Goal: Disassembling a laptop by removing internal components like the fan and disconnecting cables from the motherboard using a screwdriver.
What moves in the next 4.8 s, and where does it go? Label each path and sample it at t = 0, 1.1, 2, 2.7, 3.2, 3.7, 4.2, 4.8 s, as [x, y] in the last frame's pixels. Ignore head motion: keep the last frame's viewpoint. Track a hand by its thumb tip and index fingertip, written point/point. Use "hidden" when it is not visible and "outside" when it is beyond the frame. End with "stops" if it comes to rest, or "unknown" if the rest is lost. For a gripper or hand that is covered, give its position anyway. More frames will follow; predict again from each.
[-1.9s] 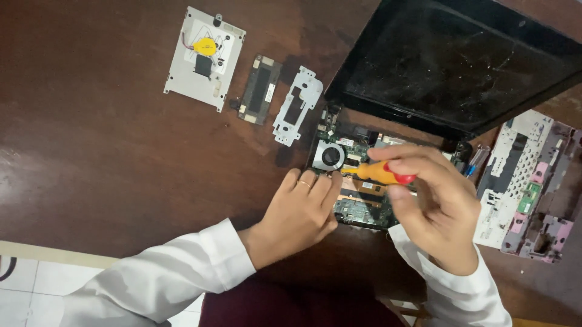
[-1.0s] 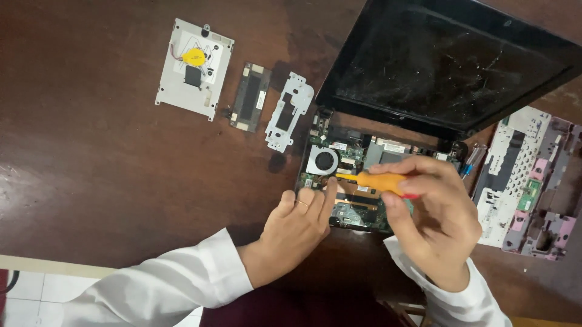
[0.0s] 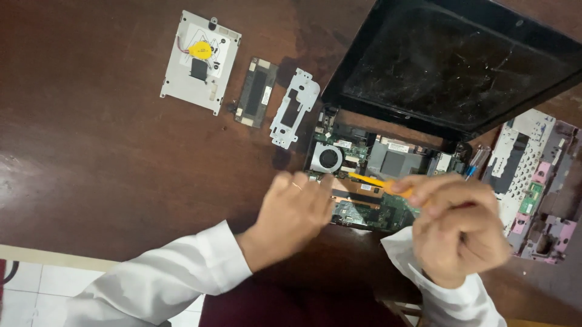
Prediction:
yellow screwdriver with red cap: [391, 186] [391, 229] [367, 213] [371, 212] [398, 212] [432, 216] [378, 197] [361, 192]
left hand: [325, 192]/[329, 176] [300, 186]/[307, 201] [305, 175]/[308, 187] [321, 178]/[309, 177] [327, 185]/[321, 181] [354, 224]/[335, 186] [350, 221]/[335, 184] [348, 220]/[334, 183]
right hand: [449, 206]/[434, 222] [437, 226]/[443, 238] [392, 204]/[414, 205] [396, 203]/[416, 205] [423, 217]/[439, 220] [426, 226]/[471, 225] [367, 197]/[410, 207] [351, 193]/[380, 196]

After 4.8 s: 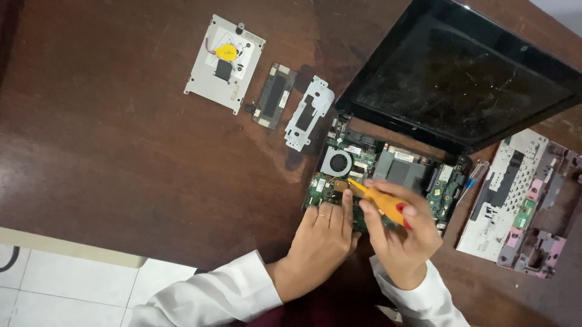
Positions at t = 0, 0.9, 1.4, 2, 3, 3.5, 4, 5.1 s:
yellow screwdriver with red cap: [382, 201] [397, 196] [390, 198] [388, 205] [394, 177] [402, 199] [403, 187] [413, 186]
left hand: [358, 228]/[348, 192] [360, 226]/[350, 191] [360, 225]/[351, 191] [358, 227]/[349, 191] [351, 195]/[347, 162] [356, 203]/[364, 159] [360, 190]/[345, 167] [357, 194]/[355, 162]
right hand: [370, 201]/[405, 204] [414, 209]/[428, 230] [398, 207]/[406, 234] [398, 212]/[406, 239] [380, 186]/[388, 161] [404, 212]/[383, 192] [402, 198]/[405, 174] [406, 197]/[406, 182]

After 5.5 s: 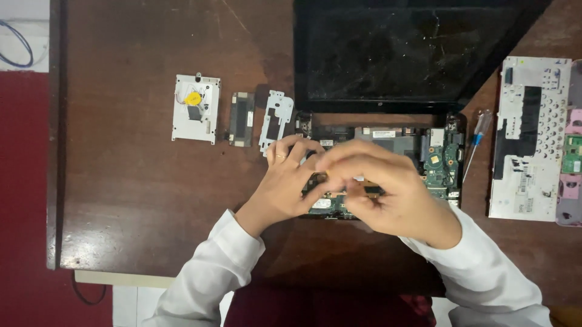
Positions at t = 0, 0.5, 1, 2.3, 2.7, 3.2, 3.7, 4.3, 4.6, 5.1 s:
yellow screwdriver with red cap: [333, 175] [346, 179] [327, 172] [375, 154] [400, 147] [517, 171] [496, 195] [487, 217] [481, 196] [473, 172]
left hand: [330, 184]/[328, 159] [328, 184]/[326, 164] [333, 184]/[329, 162] [325, 177]/[310, 153] [305, 167]/[309, 171] [214, 164]/[213, 164] [220, 156]/[216, 155] [208, 171]/[199, 157] [213, 169]/[214, 164] [309, 186]/[296, 156]
right hand: [347, 179]/[334, 187] [332, 190]/[341, 200] [322, 187]/[316, 166] [389, 159]/[399, 144] [433, 150]/[455, 130] [560, 169]/outside [535, 187]/[551, 174] [511, 189]/[520, 180] [487, 195]/[493, 178] [459, 188]/[459, 176]

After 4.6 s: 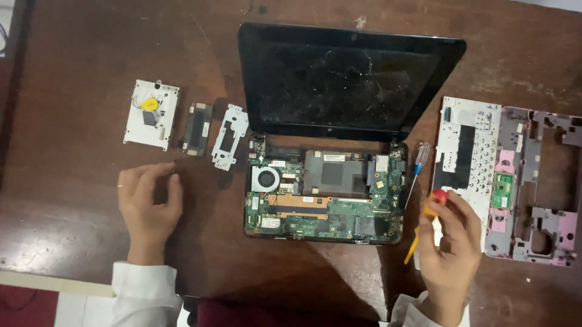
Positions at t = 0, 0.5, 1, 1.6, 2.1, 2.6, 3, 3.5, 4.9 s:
yellow screwdriver with red cap: [424, 223] [418, 200] [419, 217] stops
silver and black cooling fan: [266, 179] [266, 179] [266, 180] [268, 178] [278, 196] [286, 187] [274, 203] [198, 211] [191, 179]
left hand: [172, 175]/[173, 170] [265, 199]/[255, 170] [263, 189]/[259, 165] [261, 187]/[262, 163] [263, 198]/[264, 188] [270, 208]/[258, 174] [251, 206]/[255, 198] [194, 219]/[175, 217] [208, 222]/[192, 191]
right hand: [426, 221]/[431, 206] [402, 213]/[402, 202] [313, 217]/[314, 197] [283, 194]/[280, 180] [281, 198]/[278, 194] [289, 188]/[282, 183] [273, 198]/[269, 194] [259, 203]/[263, 196] [264, 198]/[264, 200]

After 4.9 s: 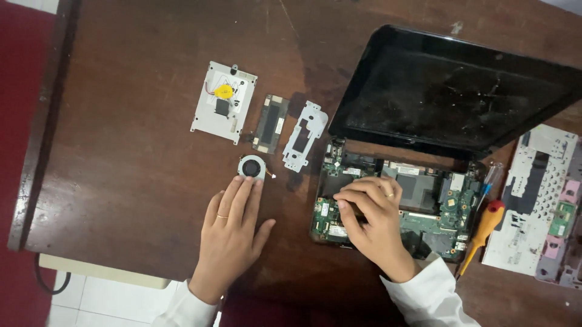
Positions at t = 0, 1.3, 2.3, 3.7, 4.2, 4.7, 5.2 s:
clear and blue screwdriver: [486, 188] [486, 188] hidden [560, 206] [428, 255] [413, 245] [416, 226]
left hand: [273, 217]/[259, 184] [328, 241]/[326, 183] [325, 199]/[325, 187] [312, 167]/[306, 155] [318, 227]/[324, 188] [318, 222]/[325, 189] [317, 220]/[324, 187]
right hand: [341, 200]/[336, 201] [414, 259]/[429, 237] [494, 180]/[498, 160] outside/[578, 239] [422, 251]/[463, 273] [404, 245]/[435, 253] [419, 229]/[441, 230]

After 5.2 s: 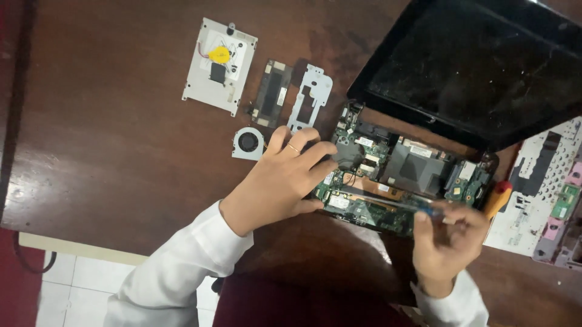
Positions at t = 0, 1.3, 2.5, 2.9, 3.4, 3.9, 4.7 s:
clear and blue screwdriver: [421, 208] [503, 247] [488, 213] [482, 216] [466, 230] [455, 249] [455, 249]
small green circuit board: [325, 185] [329, 187] [277, 190] [293, 170] [287, 160] [279, 157] [279, 157]
left hand: [319, 201]/[329, 166] [323, 208]/[335, 172] [272, 201]/[297, 179] [270, 196]/[295, 176] [313, 194]/[319, 172] [342, 196]/[332, 193] [339, 195]/[333, 188]
right hand: [425, 211]/[448, 213] [528, 282]/[533, 265] [494, 195]/[500, 180] [488, 191]/[507, 176] [481, 185]/[495, 172] [484, 190]/[501, 168] [495, 187]/[502, 176]

